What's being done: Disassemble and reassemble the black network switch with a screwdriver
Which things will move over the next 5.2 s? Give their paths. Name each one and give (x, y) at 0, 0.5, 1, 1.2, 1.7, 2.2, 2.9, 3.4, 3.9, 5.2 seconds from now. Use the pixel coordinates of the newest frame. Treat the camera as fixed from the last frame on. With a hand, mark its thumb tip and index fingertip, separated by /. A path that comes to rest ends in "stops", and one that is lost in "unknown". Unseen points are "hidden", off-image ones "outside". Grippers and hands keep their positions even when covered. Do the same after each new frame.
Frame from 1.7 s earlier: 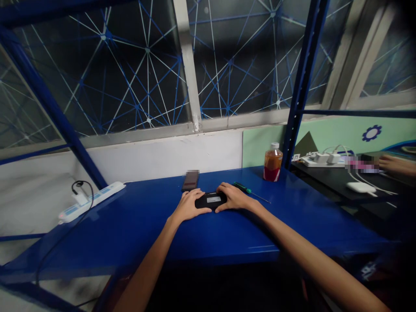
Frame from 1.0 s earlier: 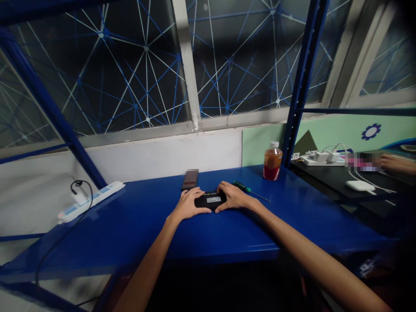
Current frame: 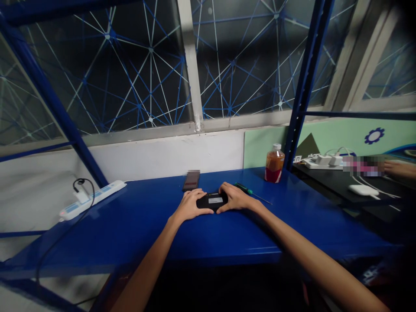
black network switch: (213, 202) (213, 201) (212, 202) (212, 202) (212, 202) (212, 202) (212, 201) (215, 201) (215, 201) (221, 198)
right hand: (219, 214)/(220, 195) (218, 214)/(220, 196) (218, 215)/(220, 196) (218, 215)/(220, 196) (219, 215)/(221, 197) (218, 215)/(220, 196) (217, 214)/(216, 193) (231, 182)/(234, 182) (227, 209)/(227, 192) (230, 209)/(228, 189)

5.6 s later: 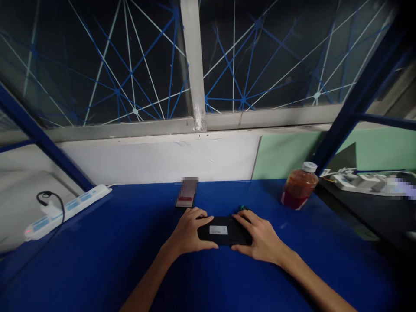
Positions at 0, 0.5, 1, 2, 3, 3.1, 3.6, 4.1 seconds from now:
green and black screwdriver: (244, 209) (244, 209) hidden hidden hidden hidden hidden (255, 212)
right hand: (235, 247)/(232, 216) (234, 253)/(232, 215) (235, 250)/(234, 218) (235, 251)/(234, 218) (237, 252)/(233, 216) (239, 251)/(234, 215) (240, 245)/(238, 216) (248, 220)/(252, 213)

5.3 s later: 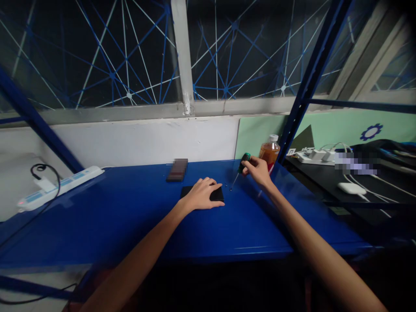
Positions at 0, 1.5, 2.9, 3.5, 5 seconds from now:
black network switch: (203, 195) (202, 194) (203, 195) (207, 185) (209, 185)
left hand: (226, 205)/(224, 184) (225, 187)/(220, 188) (225, 205)/(226, 178) (221, 194)/(219, 169) (224, 195)/(222, 172)
right hand: (242, 162)/(244, 167) (242, 159)/(241, 162) (244, 159)/(246, 156) (249, 156)/(253, 156) (250, 157)/(249, 151)

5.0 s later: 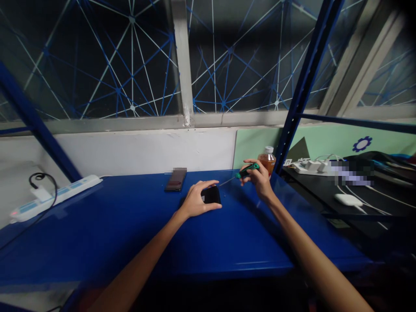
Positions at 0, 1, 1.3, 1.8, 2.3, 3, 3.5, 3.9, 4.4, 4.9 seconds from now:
right hand: (248, 168)/(247, 162) (242, 172)/(247, 161) (239, 171)/(246, 161) (244, 169)/(246, 161) (242, 168)/(245, 162) (243, 167)/(244, 166) (243, 171)/(246, 161) (241, 170)/(244, 165) (245, 167)/(245, 167) (244, 168)/(243, 168)

